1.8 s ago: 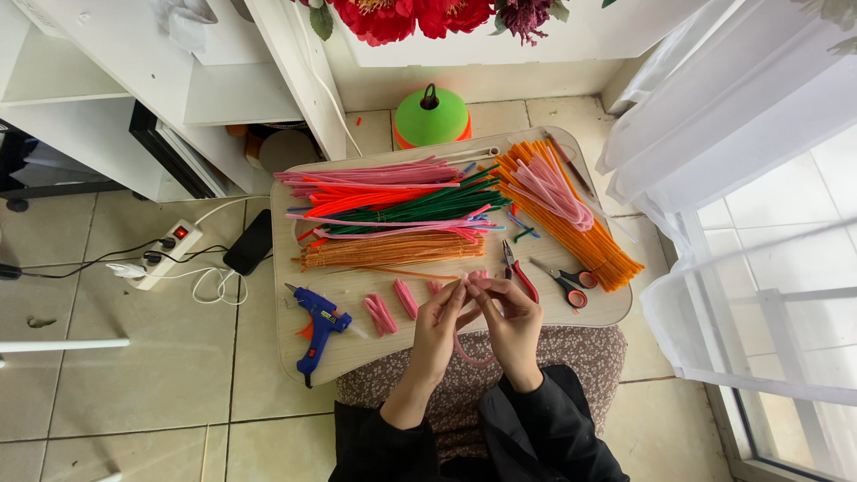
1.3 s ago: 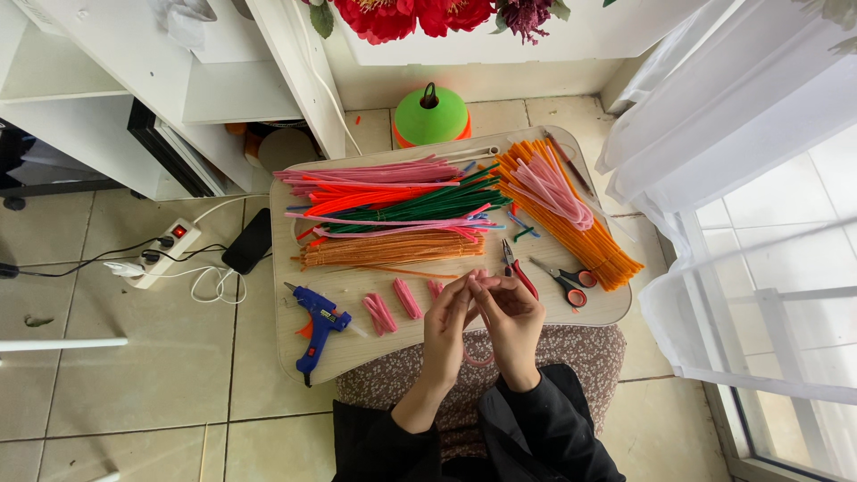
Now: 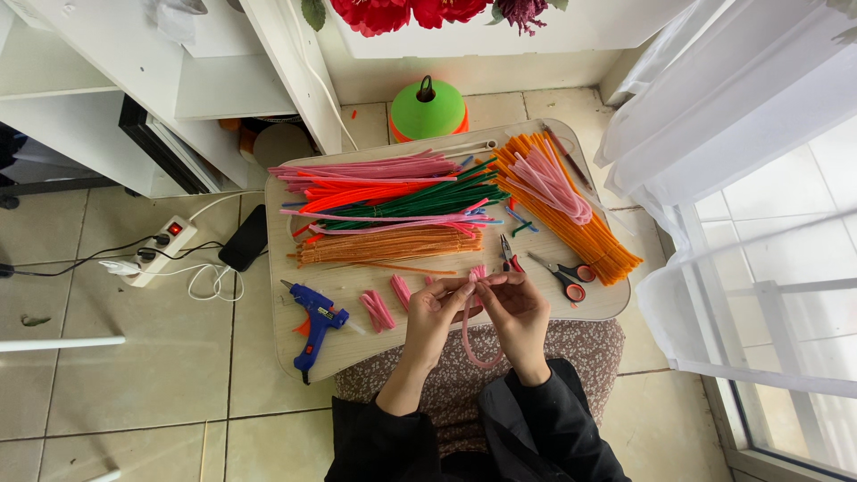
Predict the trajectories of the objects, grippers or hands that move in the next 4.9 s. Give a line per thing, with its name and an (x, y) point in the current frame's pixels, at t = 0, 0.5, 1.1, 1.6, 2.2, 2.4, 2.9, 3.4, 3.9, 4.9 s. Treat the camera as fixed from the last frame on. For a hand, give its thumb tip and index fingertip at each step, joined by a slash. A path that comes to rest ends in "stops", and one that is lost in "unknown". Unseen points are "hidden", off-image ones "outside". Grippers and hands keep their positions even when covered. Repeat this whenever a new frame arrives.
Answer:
folded pink pipe cleaner: (471, 317) (483, 317) (481, 317) (477, 315) (483, 297) (478, 293) (478, 286) (480, 296) (471, 296) (428, 268)
left hand: (472, 285)/(476, 281) (480, 288)/(483, 284) (479, 283)/(483, 279) (483, 275)/(484, 270) (467, 262)/(470, 254) (459, 263)/(463, 255) (473, 270)/(475, 260) (480, 273)/(486, 263) (452, 263)/(456, 255) (433, 263)/(446, 257)
right hand: (472, 288)/(485, 282) (482, 289)/(498, 280) (486, 287)/(471, 303) (490, 282)/(480, 299) (499, 335)/(499, 348) (523, 322)/(521, 303) (485, 298)/(471, 304) (481, 299)/(468, 315) (494, 326)/(481, 324) (572, 206)/(581, 197)

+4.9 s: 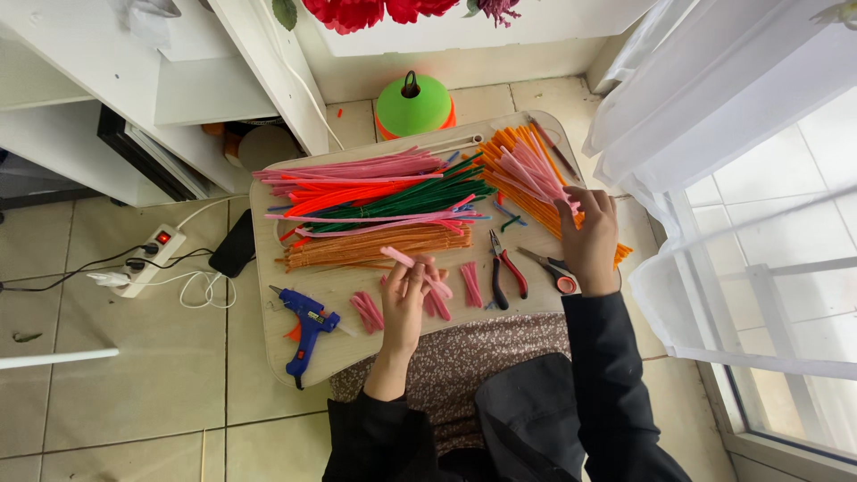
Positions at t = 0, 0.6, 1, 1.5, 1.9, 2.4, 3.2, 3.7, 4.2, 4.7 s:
folded pink pipe cleaner: (415, 269) (441, 259) (446, 255) (449, 261) (444, 263) (435, 265) (426, 266) (424, 265) hidden hidden
left hand: (420, 264)/(434, 258) (444, 260)/(458, 252) (453, 250)/(464, 235) (462, 254)/(477, 237) (447, 250)/(459, 228) (440, 246)/(453, 224) (427, 247)/(441, 227) (424, 247)/(438, 228) (436, 257)/(447, 245) (452, 255)/(459, 254)
right hand: (558, 200)/(567, 191) (569, 191)/(572, 191) (517, 243)/(519, 240) (477, 282)/(484, 272) (483, 296)/(486, 281) (490, 304)/(494, 290) (479, 300)/(478, 286) (480, 301)/(477, 287) (466, 298)/(464, 290) (571, 193)/(572, 189)

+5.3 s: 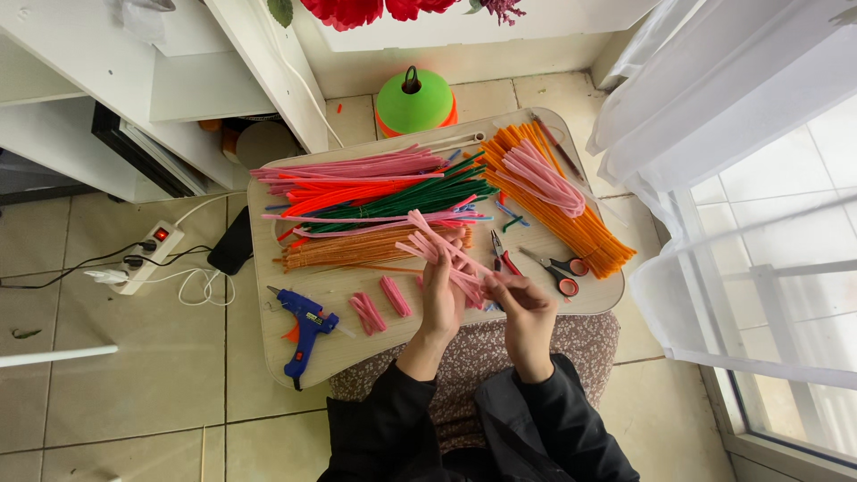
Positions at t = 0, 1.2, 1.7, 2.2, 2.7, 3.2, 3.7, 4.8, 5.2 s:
left hand: (442, 244)/(454, 235) (444, 254)/(457, 250) (453, 250)/(462, 243) (444, 248)/(449, 232) (426, 247)/(442, 238) (438, 250)/(445, 245) (440, 250)/(441, 244) (440, 247)/(449, 252) (445, 245)/(454, 247)
right hand: (488, 279)/(492, 280) (565, 203)/(571, 199) (549, 230)/(548, 230) (481, 287)/(479, 282) (583, 189)/(591, 185) (553, 217)/(549, 226) (557, 218)/(565, 195) (574, 216)/(576, 212) (568, 226)/(566, 226)

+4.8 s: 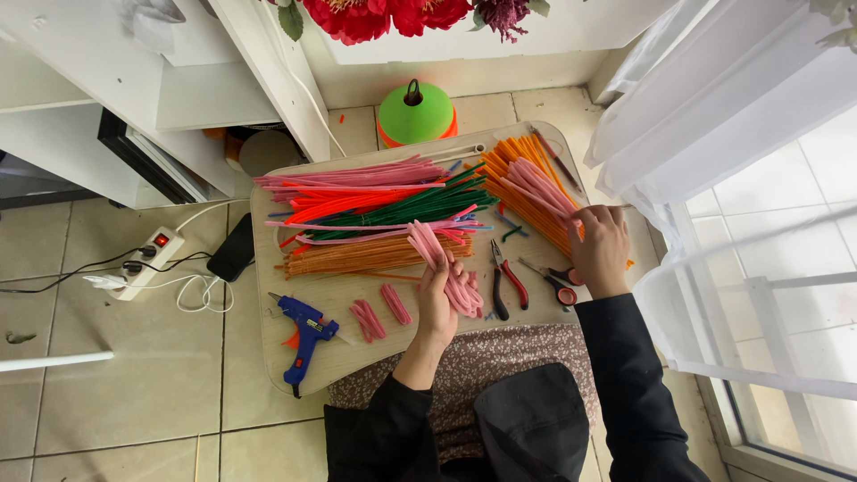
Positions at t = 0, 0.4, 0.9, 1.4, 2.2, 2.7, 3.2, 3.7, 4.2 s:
bunch of folded pink pipe cleaners: (443, 268) (448, 266) (442, 270) (458, 262) (447, 257) (444, 261) (447, 253) (413, 250) (439, 246)
left hand: (442, 254)/(451, 259) (447, 253)/(455, 254) (444, 259)/(453, 255) (459, 257)/(455, 238) (464, 254)/(461, 245) (455, 262)/(458, 254) (471, 257)/(466, 239) (429, 245)/(433, 236) (458, 253)/(458, 240)
right hand: (573, 225)/(575, 222) (568, 235)/(566, 234) (552, 229)/(565, 214) (496, 284)/(489, 279) (538, 247)/(531, 243) (573, 219)/(580, 220) (516, 258)/(516, 247) (519, 313)/(513, 314) (465, 294)/(465, 288)

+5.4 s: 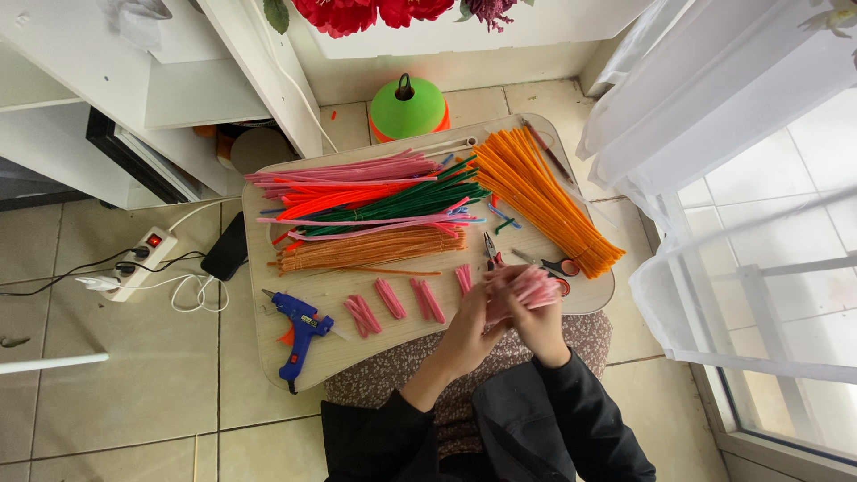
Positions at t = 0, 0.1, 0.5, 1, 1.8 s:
bunch of folded pink pipe cleaners: (524, 292) (564, 282) (571, 294) (528, 276) (450, 242)
left hand: (515, 319)/(507, 287) (503, 310)/(488, 275) (486, 305)/(488, 287) (618, 292)/(614, 259) (454, 243)/(448, 247)
right hand: (488, 283)/(490, 274) (545, 260)/(550, 257) (538, 272)/(534, 281) (528, 263)/(528, 276) (447, 277)/(445, 278)

